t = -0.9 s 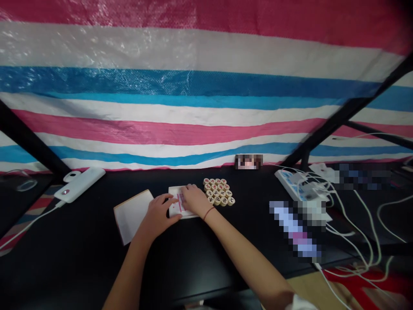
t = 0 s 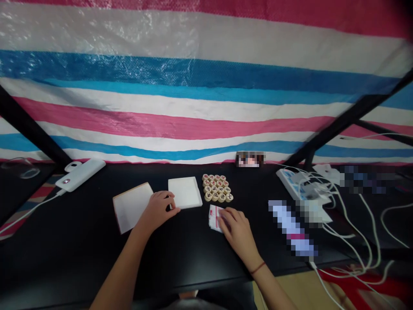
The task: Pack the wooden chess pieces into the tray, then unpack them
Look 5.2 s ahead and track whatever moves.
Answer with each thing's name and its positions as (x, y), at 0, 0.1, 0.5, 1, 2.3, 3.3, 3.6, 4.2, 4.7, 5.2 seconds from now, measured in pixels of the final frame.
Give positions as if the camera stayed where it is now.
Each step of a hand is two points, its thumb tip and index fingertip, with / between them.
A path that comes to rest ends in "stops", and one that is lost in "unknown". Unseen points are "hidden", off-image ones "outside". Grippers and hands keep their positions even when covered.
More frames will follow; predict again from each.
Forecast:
folded paper chessboard with red lines: (219, 219) (220, 217) (223, 217) (223, 217) (223, 217) (223, 217) (223, 217) (221, 216) (219, 220) (187, 206)
white square tray: (185, 193) (185, 193) (185, 192) (183, 186) (183, 186) (183, 186) (183, 186) (183, 185) (185, 199) (183, 201)
cardboard box lid with white interior: (134, 207) (134, 207) (138, 199) (149, 191) stops
left hand: (177, 207)/(174, 208) (176, 208)/(175, 201) (165, 210)/(160, 194) (177, 215)/(174, 222) (184, 212)/(179, 221) (184, 211)/(179, 221) (185, 211)/(180, 221) (181, 203)/(186, 197) (181, 210)/(183, 211) (173, 210)/(178, 206)
right hand: (221, 217)/(219, 212) (222, 217)/(219, 212) (186, 210)/(182, 200) (184, 211)/(184, 214) (186, 213)/(188, 218) (186, 213)/(189, 218) (186, 213)/(189, 218) (220, 226)/(218, 214) (224, 225)/(219, 222) (185, 211)/(184, 209)

